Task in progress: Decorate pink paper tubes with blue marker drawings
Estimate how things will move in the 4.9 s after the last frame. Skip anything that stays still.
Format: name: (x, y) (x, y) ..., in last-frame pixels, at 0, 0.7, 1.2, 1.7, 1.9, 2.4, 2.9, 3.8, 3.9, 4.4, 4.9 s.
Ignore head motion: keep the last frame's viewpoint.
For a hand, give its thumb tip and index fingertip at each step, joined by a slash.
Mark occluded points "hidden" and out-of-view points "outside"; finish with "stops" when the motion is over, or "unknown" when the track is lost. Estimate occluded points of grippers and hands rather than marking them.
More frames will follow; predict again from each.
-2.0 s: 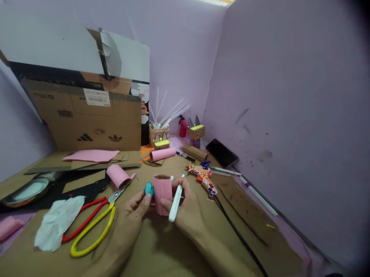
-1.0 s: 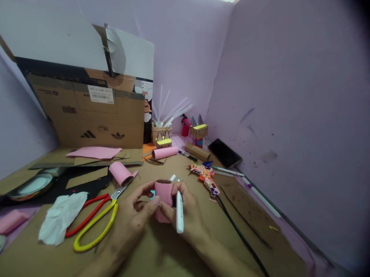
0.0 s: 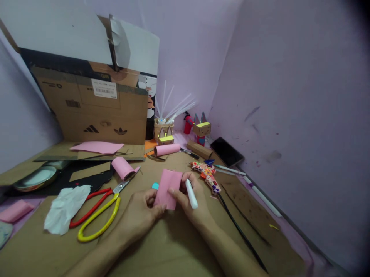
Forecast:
pink paper-covered tube: (168, 189) (181, 179) (174, 183) (161, 200) (161, 200) (163, 202) (165, 198) (164, 200) (164, 200) (164, 204) (161, 206)
blue heart cutout: (156, 186) (158, 189) (157, 191) (161, 194) (162, 193) (162, 195) (166, 191) (162, 192) (162, 192) (162, 195) (157, 199)
white marker with blue tip: (191, 193) (201, 179) (193, 183) (182, 197) (183, 198) (186, 195) (189, 193) (192, 198) (191, 197) (191, 197) (189, 202)
left hand: (170, 205)/(170, 201) (157, 187)/(156, 181) (156, 184)/(151, 185) (159, 187)/(156, 187) (160, 186)/(154, 182) (162, 190)/(157, 181) (169, 195)/(166, 184) (170, 196)/(170, 190) (171, 197)/(171, 193) (167, 196)/(169, 184) (168, 196)/(169, 198)
right hand: (170, 189)/(183, 183) (184, 178)/(193, 173) (176, 184)/(186, 176) (158, 198)/(172, 188) (159, 198)/(172, 190) (165, 196)/(176, 188) (169, 191)/(179, 188) (168, 192)/(181, 192) (169, 192)/(181, 192) (166, 195)/(180, 190) (163, 197)/(177, 195)

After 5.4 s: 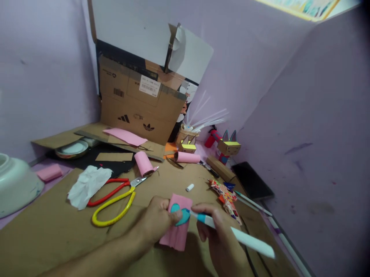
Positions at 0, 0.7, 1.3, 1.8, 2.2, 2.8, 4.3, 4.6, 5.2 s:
white marker with blue tip: (233, 234) (215, 224) (212, 227) (211, 226) (212, 224) (212, 223) (212, 218) (212, 219) (210, 215)
left hand: (195, 214)/(184, 225) (195, 216)/(187, 227) (194, 217)/(186, 229) (195, 217)/(187, 229) (193, 215)/(185, 228) (197, 217)/(186, 225) (196, 217)/(185, 221) (192, 215)/(182, 219) (186, 212)/(178, 218)
right hand: (215, 210)/(196, 212) (189, 212)/(188, 216) (186, 214)/(184, 219) (186, 213)/(183, 217) (186, 212)/(184, 216) (188, 209)/(185, 213) (189, 208)/(186, 212) stops

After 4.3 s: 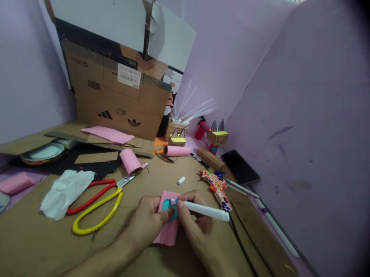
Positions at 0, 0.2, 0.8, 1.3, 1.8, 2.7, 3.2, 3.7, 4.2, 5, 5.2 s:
white marker with blue tip: (202, 209) (202, 210) (200, 207) (198, 207) (199, 209) (226, 201) (205, 205) (202, 206) (215, 206) (203, 205) (206, 204)
left hand: (185, 211)/(175, 216) (182, 210)/(173, 214) (177, 207)/(169, 214) (181, 205)/(175, 211) (182, 205)/(177, 211) (180, 204)/(173, 212) (182, 206)/(176, 212) (179, 207)/(177, 212) stops
right hand: (179, 202)/(176, 207) (178, 202)/(176, 207) (178, 201)/(177, 208) (181, 200)/(184, 187) (175, 204)/(182, 192) (203, 190)/(196, 186) (185, 198)/(182, 205) (181, 199)/(179, 206) (193, 194)/(190, 203) (184, 198)/(180, 206) (185, 196)/(183, 205)

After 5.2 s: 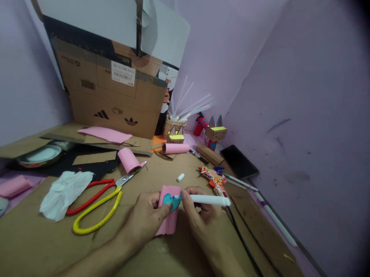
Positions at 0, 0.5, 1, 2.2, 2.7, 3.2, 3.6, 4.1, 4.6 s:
white marker with blue tip: (204, 199) (208, 197) (217, 203) (211, 221) (200, 207) (199, 206) (200, 204) (206, 203) (203, 203)
left hand: (177, 202)/(173, 210) (178, 201)/(175, 210) (176, 199)/(171, 209) (183, 208)/(172, 217) (184, 208)/(174, 218) (182, 209)/(173, 218) (183, 208)/(171, 217) stops
right hand: (184, 192)/(181, 202) (187, 189)/(185, 199) (195, 187)/(190, 186) (183, 205)/(178, 204) (179, 204)/(175, 208) (177, 204)/(173, 208) (178, 202)/(173, 203) (182, 199)/(178, 198) (182, 199)/(178, 199)

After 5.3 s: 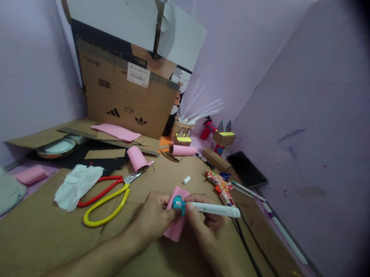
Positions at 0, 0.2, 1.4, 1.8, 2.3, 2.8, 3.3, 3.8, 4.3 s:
pink paper-covered tube: (177, 215) (175, 208) (172, 220) (171, 222) stops
blue heart cutout: (179, 204) (178, 199) (174, 211) (175, 214) stops
white marker with blue tip: (209, 209) (223, 206) (214, 206) (215, 242) (203, 246) (201, 246) (203, 247) (207, 247) (233, 235)
left hand: (192, 210)/(177, 218) (186, 202)/(179, 209) (177, 209)/(174, 209) (177, 211)/(174, 212) (174, 212)/(173, 213) (175, 212)/(174, 213) (176, 212)/(172, 213) (173, 213)/(173, 213) (178, 214)/(174, 216)
right hand: (190, 201)/(186, 203) (202, 192)/(204, 183) (196, 197)/(200, 189) (188, 228)/(185, 233) (178, 233)/(174, 232) (179, 233)/(174, 234) (180, 235)/(176, 238) (182, 233)/(179, 242) (208, 214)/(202, 210)

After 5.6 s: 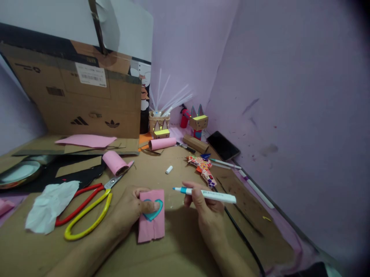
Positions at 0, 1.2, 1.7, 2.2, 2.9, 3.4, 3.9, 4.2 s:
white marker with blue tip: (206, 195) (192, 204) (193, 205) (194, 206) (192, 208) (189, 209) (184, 213) (183, 213)
right hand: (191, 188)/(182, 189) (171, 200)/(169, 204) (173, 200)/(171, 206) (174, 200)/(171, 208) (172, 203)/(170, 213) (169, 205)/(166, 216) (165, 210)/(163, 222) (163, 211)/(159, 221)

